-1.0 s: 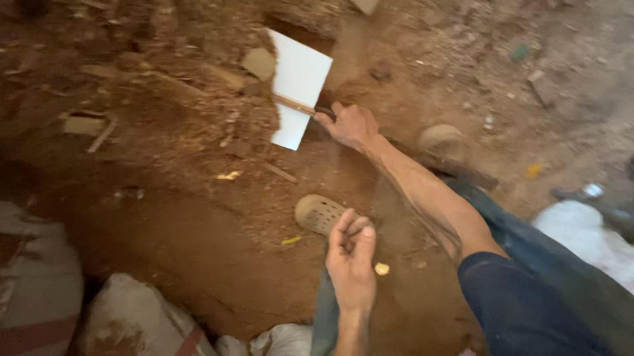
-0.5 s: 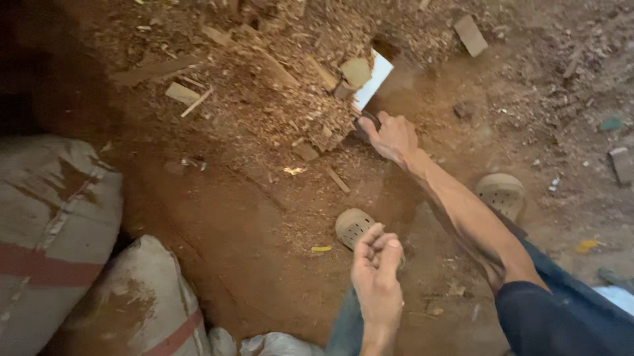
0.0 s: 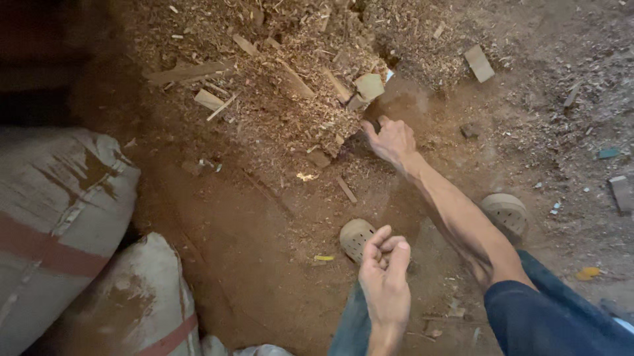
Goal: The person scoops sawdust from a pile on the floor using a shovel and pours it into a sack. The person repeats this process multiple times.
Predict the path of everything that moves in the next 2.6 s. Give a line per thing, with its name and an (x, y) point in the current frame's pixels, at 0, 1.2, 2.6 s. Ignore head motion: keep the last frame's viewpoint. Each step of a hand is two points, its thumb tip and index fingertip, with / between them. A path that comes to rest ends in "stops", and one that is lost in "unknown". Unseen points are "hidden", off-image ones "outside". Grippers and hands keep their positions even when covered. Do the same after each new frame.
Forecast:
white scoop shovel with handle: (374, 94) outside outside
load of sawdust and wood scraps: (312, 94) outside outside
left hand: (401, 245)/(389, 229) outside outside
right hand: (364, 123)/(381, 127) outside outside

